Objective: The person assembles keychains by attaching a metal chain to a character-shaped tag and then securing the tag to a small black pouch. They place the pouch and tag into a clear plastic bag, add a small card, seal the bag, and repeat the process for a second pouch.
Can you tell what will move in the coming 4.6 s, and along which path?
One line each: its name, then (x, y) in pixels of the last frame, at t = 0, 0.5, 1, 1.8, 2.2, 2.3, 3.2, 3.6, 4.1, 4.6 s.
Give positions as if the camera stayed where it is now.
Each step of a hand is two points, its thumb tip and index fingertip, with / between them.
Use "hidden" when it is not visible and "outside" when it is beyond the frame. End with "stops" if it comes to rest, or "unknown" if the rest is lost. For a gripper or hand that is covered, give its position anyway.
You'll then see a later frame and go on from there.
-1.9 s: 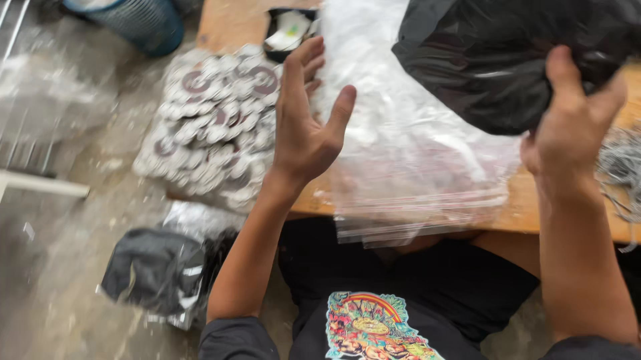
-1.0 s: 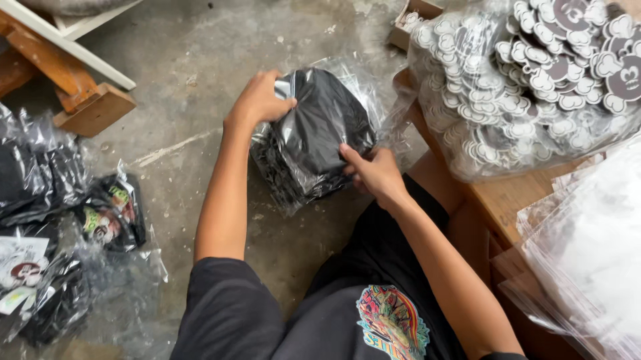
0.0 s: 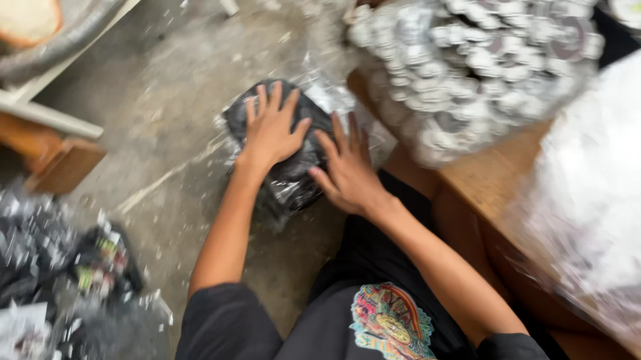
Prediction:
left hand: (310, 122)/(296, 91) (566, 168)/(583, 163) outside outside outside outside (609, 201)/outside outside outside outside
right hand: (310, 171)/(318, 132) outside (640, 285)/(629, 257) outside outside outside outside outside outside outside

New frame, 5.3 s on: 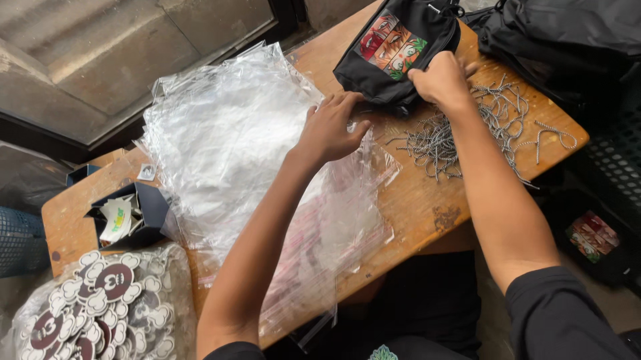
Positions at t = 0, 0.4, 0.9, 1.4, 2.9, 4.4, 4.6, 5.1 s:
black pouch with anime print: (396, 50) (332, 103) (268, 227) (270, 292) (273, 195) (266, 188) stops
metal ball chain: hidden hidden hidden hidden hidden (300, 203) (185, 221) (150, 241)
left hand: (368, 123)/(365, 101) (262, 166)/(252, 140) (248, 226)/(226, 220) (247, 269)/(243, 235) (325, 249)/(297, 211) (265, 233)/(271, 231) (165, 251)/(170, 252) (43, 306)/(48, 300)
right hand: (408, 73)/(428, 80) (369, 64)/(370, 50) (300, 227)/(292, 189) (332, 211)/(335, 139) (349, 169)/(360, 154) (285, 185)/(286, 191) (197, 231)/(171, 215) (87, 248)/(101, 254)

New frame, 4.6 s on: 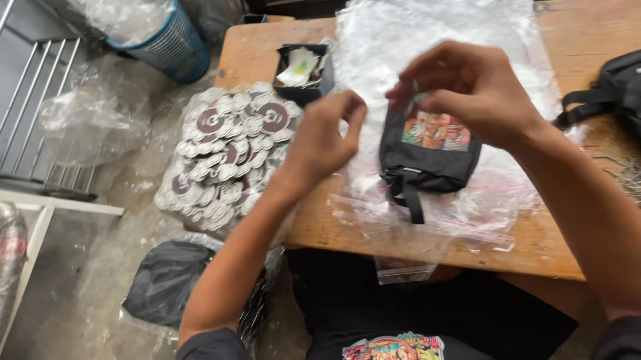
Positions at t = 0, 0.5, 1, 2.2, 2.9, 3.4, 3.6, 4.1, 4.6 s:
metal ball chain: (415, 92) (349, 96) (305, 98) (458, 115) (451, 118) (453, 120) (454, 120) (460, 122) (482, 100)
skull character tag: (272, 117) (272, 117) (277, 114) (455, 105) (451, 114) (463, 112) (460, 117) (458, 124) (439, 104)
left hand: (364, 111)/(363, 115) (234, 98)/(239, 96) (244, 95)/(248, 94) (448, 113)/(455, 100) (445, 117)/(459, 87) (442, 114)/(471, 97) (448, 110)/(470, 99) (459, 121)/(461, 118) (428, 99)/(429, 101)
right hand: (418, 108)/(408, 79) (287, 72)/(291, 85) (289, 105)/(306, 108) (457, 121)/(454, 147) (454, 118)/(458, 144) (459, 119)/(467, 144) (459, 120)/(473, 146) (459, 125)/(476, 148) (508, 94)/(497, 85)

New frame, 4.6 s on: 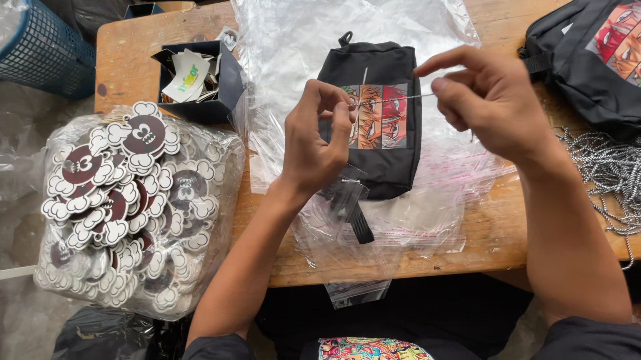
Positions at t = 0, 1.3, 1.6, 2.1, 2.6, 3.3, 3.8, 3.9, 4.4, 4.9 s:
metal ball chain: (406, 97) hidden hidden (362, 193) (401, 177) (353, 148) (367, 156) (364, 150) (350, 155) (353, 165)
skull character tag: (359, 105) (415, 140) (413, 144) (399, 151) (373, 174) (369, 178) (380, 173) (379, 173) (374, 175) (374, 177)
left hand: (342, 104)/(344, 107) (350, 224)/(336, 200) (344, 207)/(343, 210) (335, 202)/(333, 203) (338, 174)/(340, 182) (342, 169)/(339, 160) (357, 147)/(344, 147) (354, 150)/(339, 152) (349, 158)/(329, 160) (345, 159)/(339, 150)
right hand: (433, 85)/(419, 74) (376, 205)/(395, 201) (374, 205)/(388, 203) (373, 184)/(362, 186) (400, 166)/(387, 181) (360, 155)/(351, 136) (374, 138)/(366, 127) (368, 144)/(359, 135) (357, 155)/(351, 148) (364, 153)/(360, 163)

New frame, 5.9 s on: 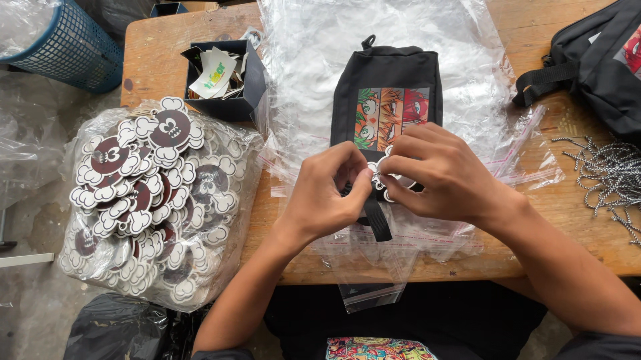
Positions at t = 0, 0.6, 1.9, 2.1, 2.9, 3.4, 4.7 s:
metal ball chain: (375, 170) (388, 167) (370, 161) (375, 165) (373, 169) (379, 175) (374, 179)
skull character tag: (396, 176) (399, 175) (391, 178) (389, 181) (394, 176) (394, 174) (393, 162)
left hand: (371, 171)/(367, 176) (385, 169)/(392, 166) (368, 162)/(372, 162) (371, 163)/(376, 168) (370, 167)/(375, 167) (363, 170)/(365, 174) (355, 155)/(329, 156)
right hand: (382, 171)/(392, 176) (392, 165)/(386, 170) (381, 164)/(376, 170) (381, 158)/(373, 160) (378, 166)/(373, 167) (393, 156)/(397, 161) (404, 124)/(422, 106)

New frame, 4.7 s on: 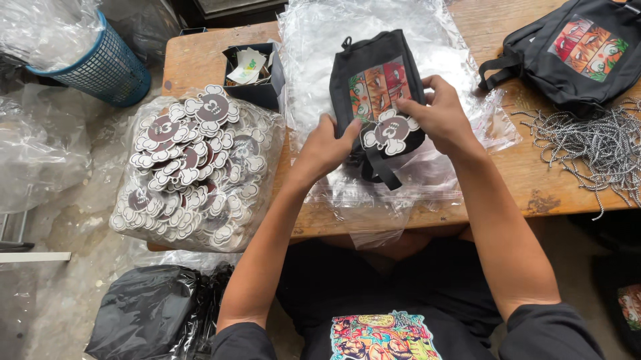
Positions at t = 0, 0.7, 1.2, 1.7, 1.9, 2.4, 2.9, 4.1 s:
black pouch with anime print: (379, 95) (454, 119) (513, 190) (502, 199) (482, 164) (447, 119) (438, 93) (412, 62)
metal ball chain: (377, 146) (471, 160) (543, 239) (536, 246) (488, 211) (443, 163) (443, 129) hidden
skull character tag: (391, 131) (471, 130) (546, 206) (534, 213) (497, 180) (448, 138) (443, 107) (414, 76)
clear plastic zip bag: hidden (371, 103) (377, 102) (390, 86) (394, 88) (395, 88) (385, 88) (383, 89)
left hand: (362, 120)/(339, 131) (373, 148)/(379, 150) (389, 164)/(383, 159) (413, 142)/(404, 142) (407, 151)/(417, 140) (398, 157)/(395, 121) (351, 153)/(346, 114) (342, 153)/(356, 137)
right hand: (398, 101)/(411, 89) (489, 136)/(500, 116) (569, 215)/(581, 186) (553, 224)/(559, 204) (511, 192)/(525, 166) (456, 135)/(467, 140) (455, 111)/(465, 110) (429, 106)/(423, 103)

